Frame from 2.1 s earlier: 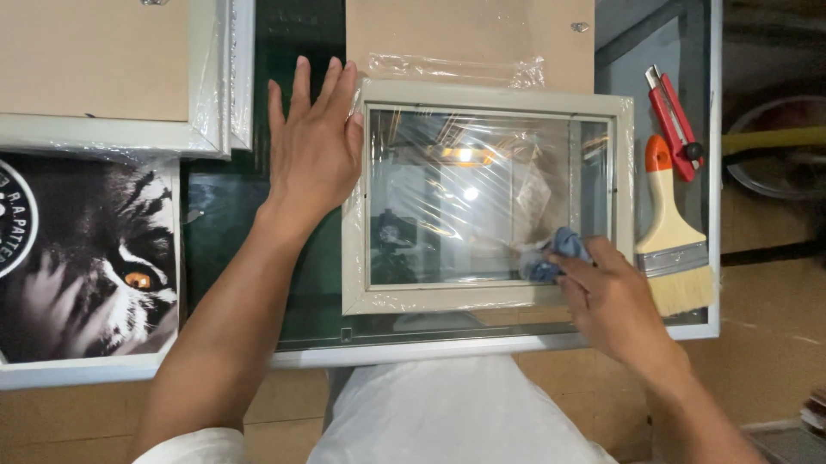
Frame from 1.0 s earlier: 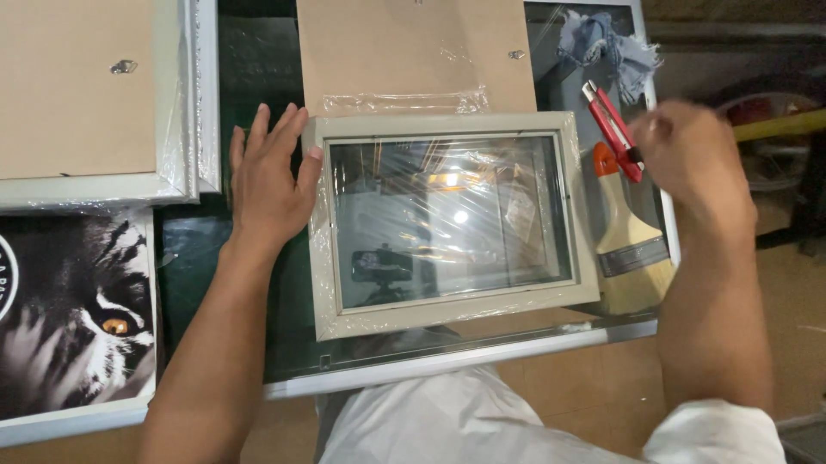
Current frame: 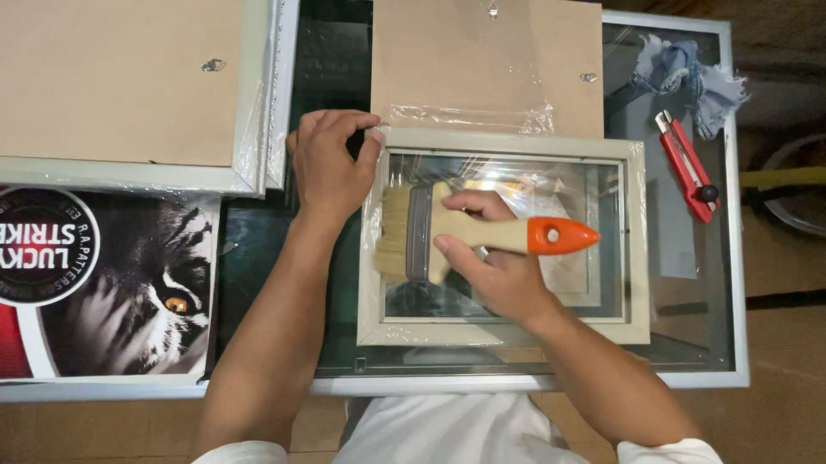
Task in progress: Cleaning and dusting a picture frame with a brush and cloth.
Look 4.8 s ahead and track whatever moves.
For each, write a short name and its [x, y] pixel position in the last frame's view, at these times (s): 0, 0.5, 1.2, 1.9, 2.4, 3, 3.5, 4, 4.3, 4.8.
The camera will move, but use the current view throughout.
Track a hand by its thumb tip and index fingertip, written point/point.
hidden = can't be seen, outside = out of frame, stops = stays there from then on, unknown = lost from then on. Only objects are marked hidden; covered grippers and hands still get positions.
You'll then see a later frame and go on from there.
paintbrush with orange-tipped handle: [471, 235] [754, 230] [661, 186] [658, 218] [627, 196] [540, 320] [455, 237] [452, 294] [655, 309] [516, 266]
left hand: [379, 138]/[379, 126] [384, 136]/[380, 121] [388, 138]/[384, 126] [396, 140]/[381, 125] [393, 141]/[380, 130] [392, 143]/[379, 133] [379, 135]/[380, 134] stops
right hand: [438, 241]/[448, 202] [770, 227]/[779, 191] [650, 185]/[656, 159] [648, 243]/[639, 208] [597, 204]/[608, 172] [530, 348]/[508, 313] [445, 265]/[428, 245] [430, 316]/[424, 281] [635, 314]/[632, 293] [479, 290]/[482, 239]

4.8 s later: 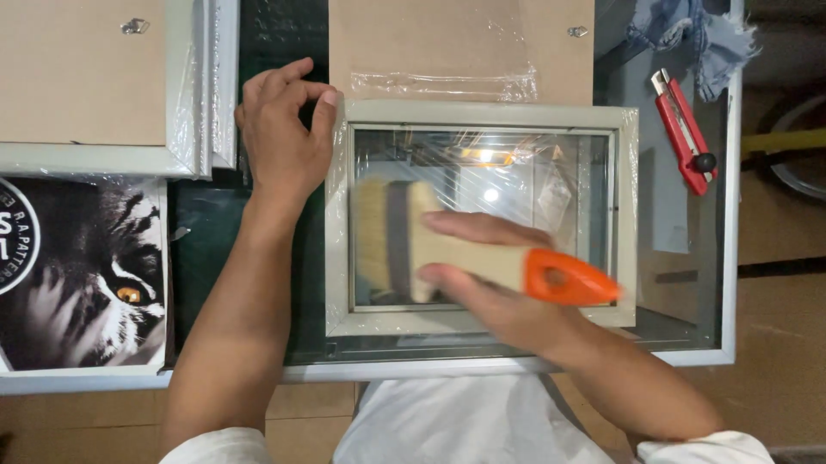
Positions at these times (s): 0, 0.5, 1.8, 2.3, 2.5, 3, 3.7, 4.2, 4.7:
paintbrush with orange-tipped handle: [465, 255] [694, 235] [528, 234] [512, 20] [498, 247] [430, 15] outside [380, 332] [531, 155]
left hand: [331, 98]/[330, 99] [342, 103]/[323, 71] [508, 277]/[496, 246] [506, 75]/[494, 46] [477, 291]/[460, 272] [426, 59]/[402, 24] [389, 18]/outside [363, 322]/[406, 299] [544, 187]/[559, 121]
right hand: [431, 279]/[431, 223] [681, 232]/[687, 198] [658, 121]/[616, 71] [642, 122]/[606, 84] [641, 123]/[608, 86] [643, 121]/[610, 86] [637, 118]/[611, 85] [636, 118]/[612, 86] [766, 123]/[677, 53]

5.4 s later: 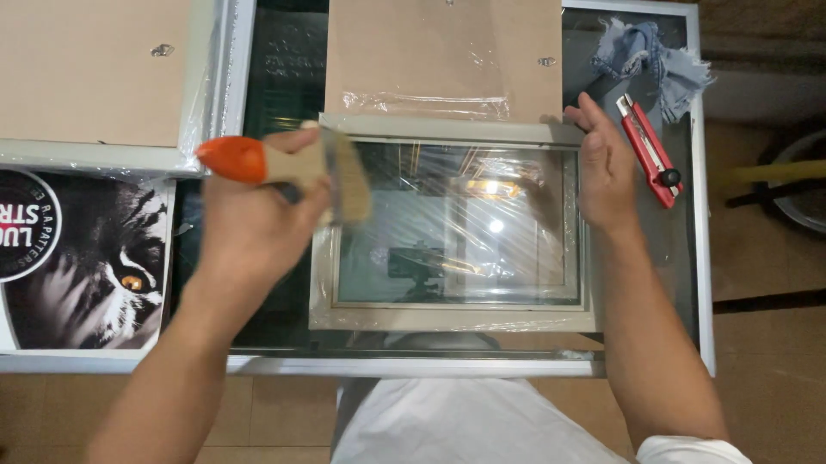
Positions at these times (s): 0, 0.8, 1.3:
paintbrush with orange-tipped handle: [297, 168] [521, 207] [285, 219]
left hand: [317, 191]/[310, 138] [540, 229]/[537, 184] [314, 239]/[306, 190]
right hand: [591, 136]/[584, 102] [625, 136]/[585, 99] [593, 135]/[581, 98]

